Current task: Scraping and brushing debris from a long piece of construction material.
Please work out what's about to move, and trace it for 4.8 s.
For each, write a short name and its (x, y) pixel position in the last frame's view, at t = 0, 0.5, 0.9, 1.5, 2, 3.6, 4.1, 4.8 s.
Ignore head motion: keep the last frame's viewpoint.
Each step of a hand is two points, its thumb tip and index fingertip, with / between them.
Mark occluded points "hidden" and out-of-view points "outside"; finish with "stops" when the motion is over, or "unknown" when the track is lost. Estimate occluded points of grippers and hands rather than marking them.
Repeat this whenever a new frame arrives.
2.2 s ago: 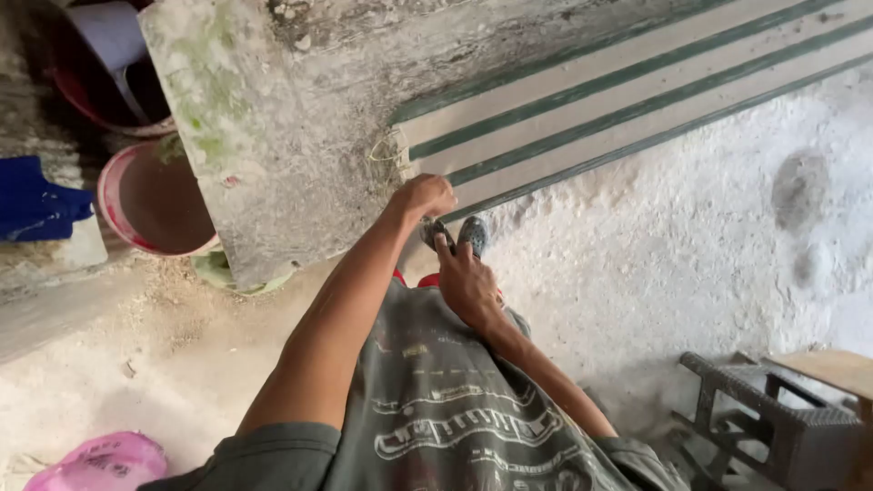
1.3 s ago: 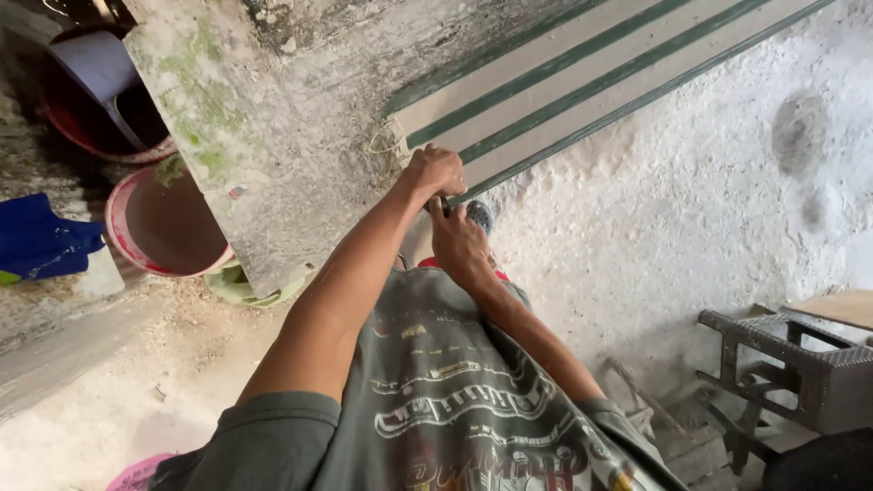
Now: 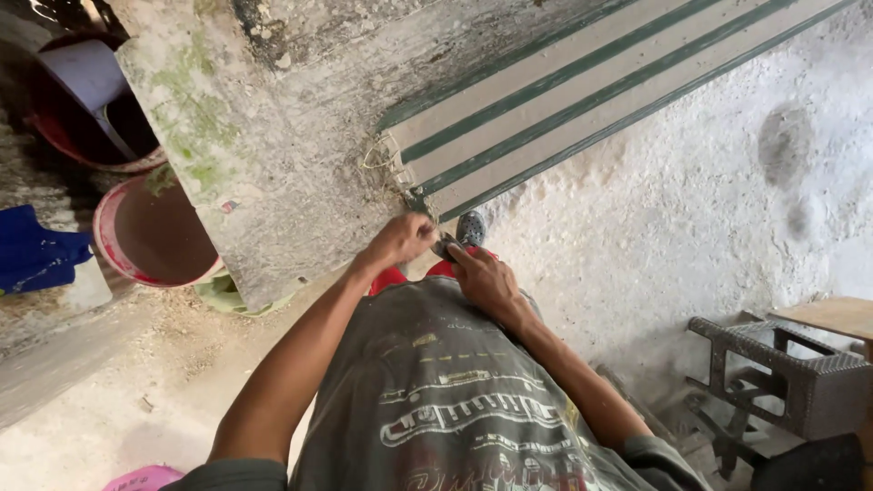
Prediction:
small metal scraper with worn red handle: (447, 248) (430, 218) (428, 221) (423, 210) (423, 215) (414, 197) (415, 184) (419, 196)
left hand: (432, 235)/(428, 237) (453, 192)/(448, 195) (461, 191)/(453, 194) (409, 169)/(403, 166) (388, 213)/(384, 202) (448, 171)/(451, 160) (443, 178)/(452, 160) (440, 170)/(455, 151)
right hand: (450, 264)/(445, 246) (428, 242)/(428, 217) (424, 245)/(427, 220) (420, 235)/(419, 208) (424, 242)/(420, 212) (415, 230)/(410, 194) (415, 215)/(410, 186) (417, 220)/(411, 187)

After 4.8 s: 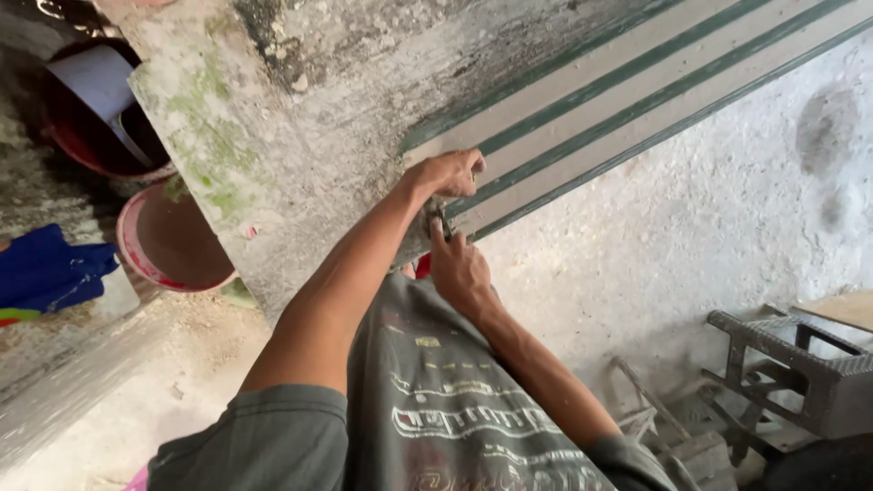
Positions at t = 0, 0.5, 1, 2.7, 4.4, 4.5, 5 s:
small metal scraper with worn red handle: (441, 222) (439, 204) (447, 239) (448, 197) (439, 186) (442, 197) (456, 162)
left hand: (463, 189)/(480, 167) (473, 188)/(482, 164) (476, 187)/(483, 179) (453, 140)/(484, 143) (459, 155)/(453, 162) (453, 155)/(443, 163) (428, 188)/(422, 206)
right hand: (438, 247)/(433, 212) (442, 232)/(434, 198) (453, 262)/(440, 224) (448, 225)/(444, 195) (441, 217)/(435, 183) (441, 224)/(436, 191) (451, 188)/(448, 161)

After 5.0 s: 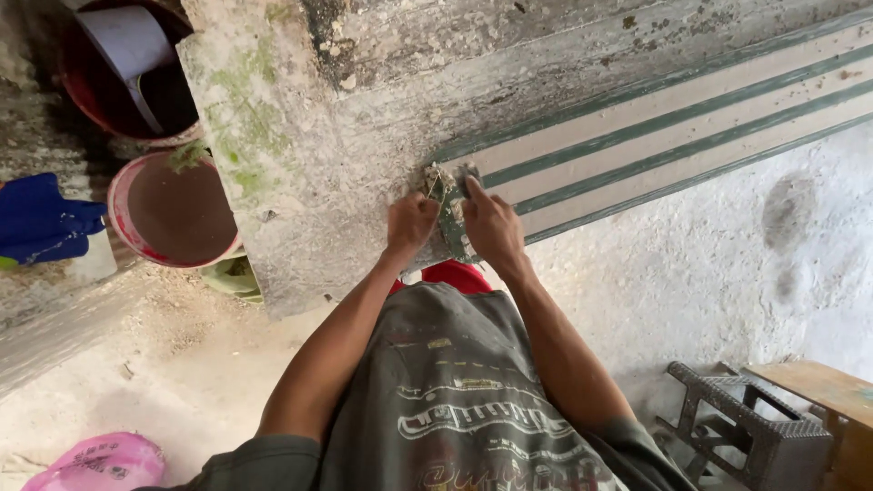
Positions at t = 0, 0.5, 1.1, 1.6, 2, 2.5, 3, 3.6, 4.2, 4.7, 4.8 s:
small metal scraper with worn red handle: (471, 183) (453, 192) (453, 190) (446, 193) (447, 193) (450, 170) (448, 197) (445, 203) (473, 210) (446, 231) (444, 222)
left hand: (436, 203)/(427, 219) (433, 192)/(433, 212) (423, 193)/(426, 206) (450, 228)/(454, 227) (451, 242)/(452, 246) (455, 240)/(454, 248) (453, 246)/(447, 255) (448, 246)/(441, 254) (442, 233)/(441, 208) (438, 200)/(425, 171) (437, 191)/(425, 164)
right hand: (462, 206)/(463, 181) (452, 216)/(451, 185) (454, 220)/(450, 189) (443, 210)/(438, 191) (442, 212)/(442, 192) (444, 195)/(446, 176) (447, 220)/(447, 196) (450, 223)/(441, 196) (465, 240)/(465, 215) (443, 254)/(439, 231) (439, 244)/(438, 220)

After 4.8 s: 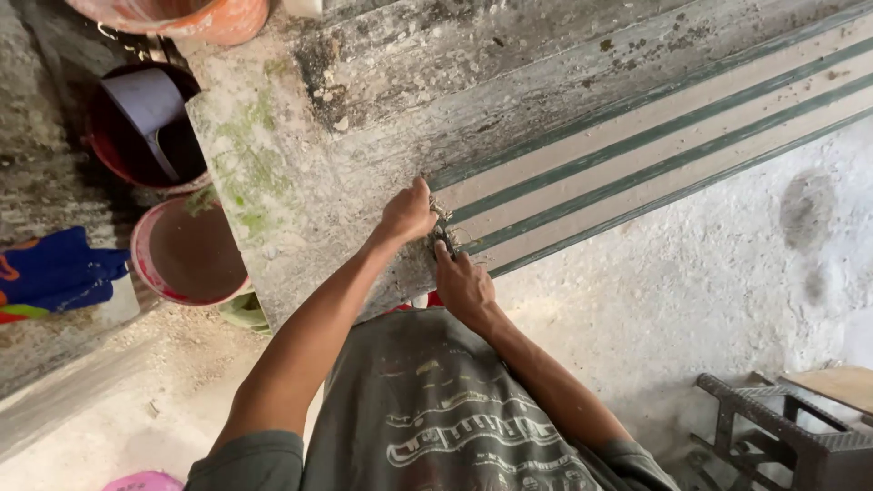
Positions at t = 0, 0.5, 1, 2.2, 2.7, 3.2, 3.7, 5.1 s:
small metal scraper with worn red handle: (442, 243) (435, 207) (438, 222) (476, 312) (484, 283) (490, 310) (562, 307) (596, 316)
left hand: (435, 211)/(422, 186) (470, 158)/(455, 148) (466, 176)/(450, 152) (430, 243)/(424, 223) (394, 245)/(389, 220) (333, 301)/(327, 305) (546, 209)/(524, 210) (589, 121)/(576, 94)
right hand: (438, 265)/(436, 241) (425, 229)/(427, 205) (426, 237)/(430, 212) (483, 331)/(475, 328) (479, 306)/(484, 289) (488, 330)/(493, 309) (555, 313)/(550, 313) (597, 317)/(587, 323)

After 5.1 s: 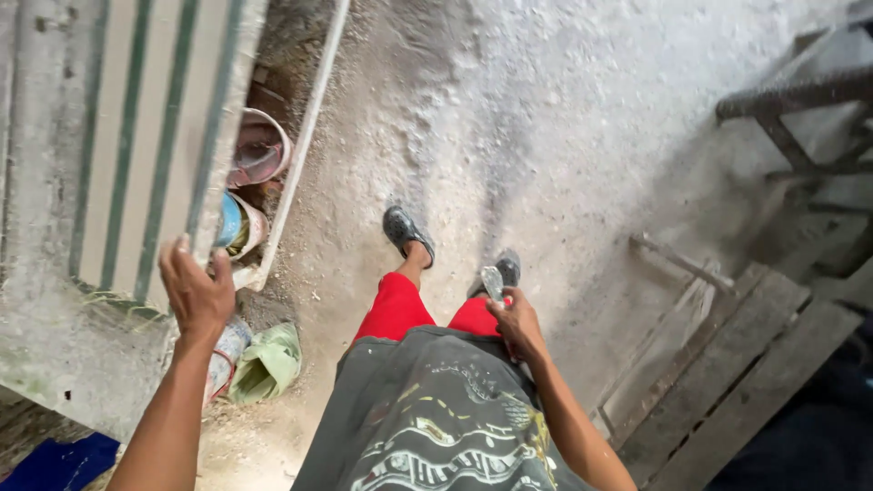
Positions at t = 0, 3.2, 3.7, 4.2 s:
small metal scraper with worn red handle: (496, 291) (121, 146) stops
left hand: (218, 252)/(187, 238) (349, 235)/(318, 224) (314, 193)/(327, 264) (334, 211)/(345, 262)

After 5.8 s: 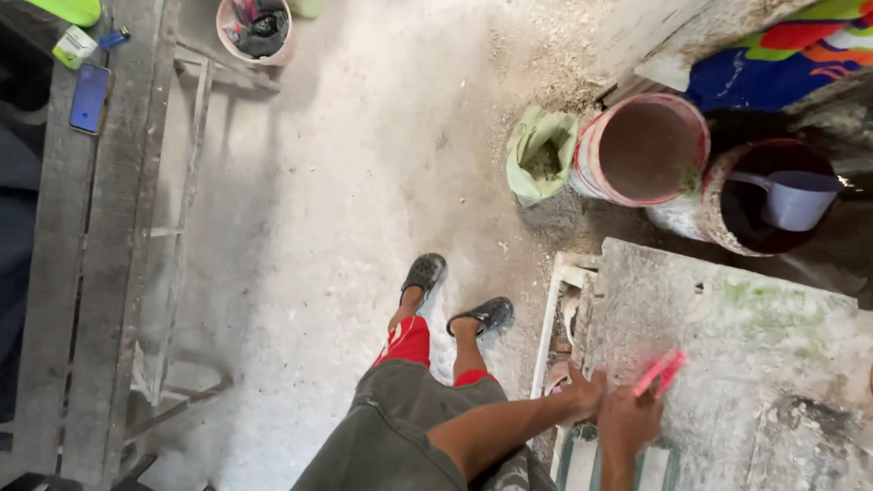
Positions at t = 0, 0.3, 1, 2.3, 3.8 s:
pink plastic hand brush: (659, 374) (686, 399) (632, 358) (699, 283) (609, 312)
left hand: (605, 379)/(580, 375) (625, 378)/(631, 359) (597, 293)/(595, 310) (680, 265)/(668, 242) (630, 246)/(635, 241)
right hand: (644, 391)/(668, 377) (664, 396)/(668, 409) (664, 388)/(648, 392) (772, 298)/(802, 281) (626, 317)/(663, 306)

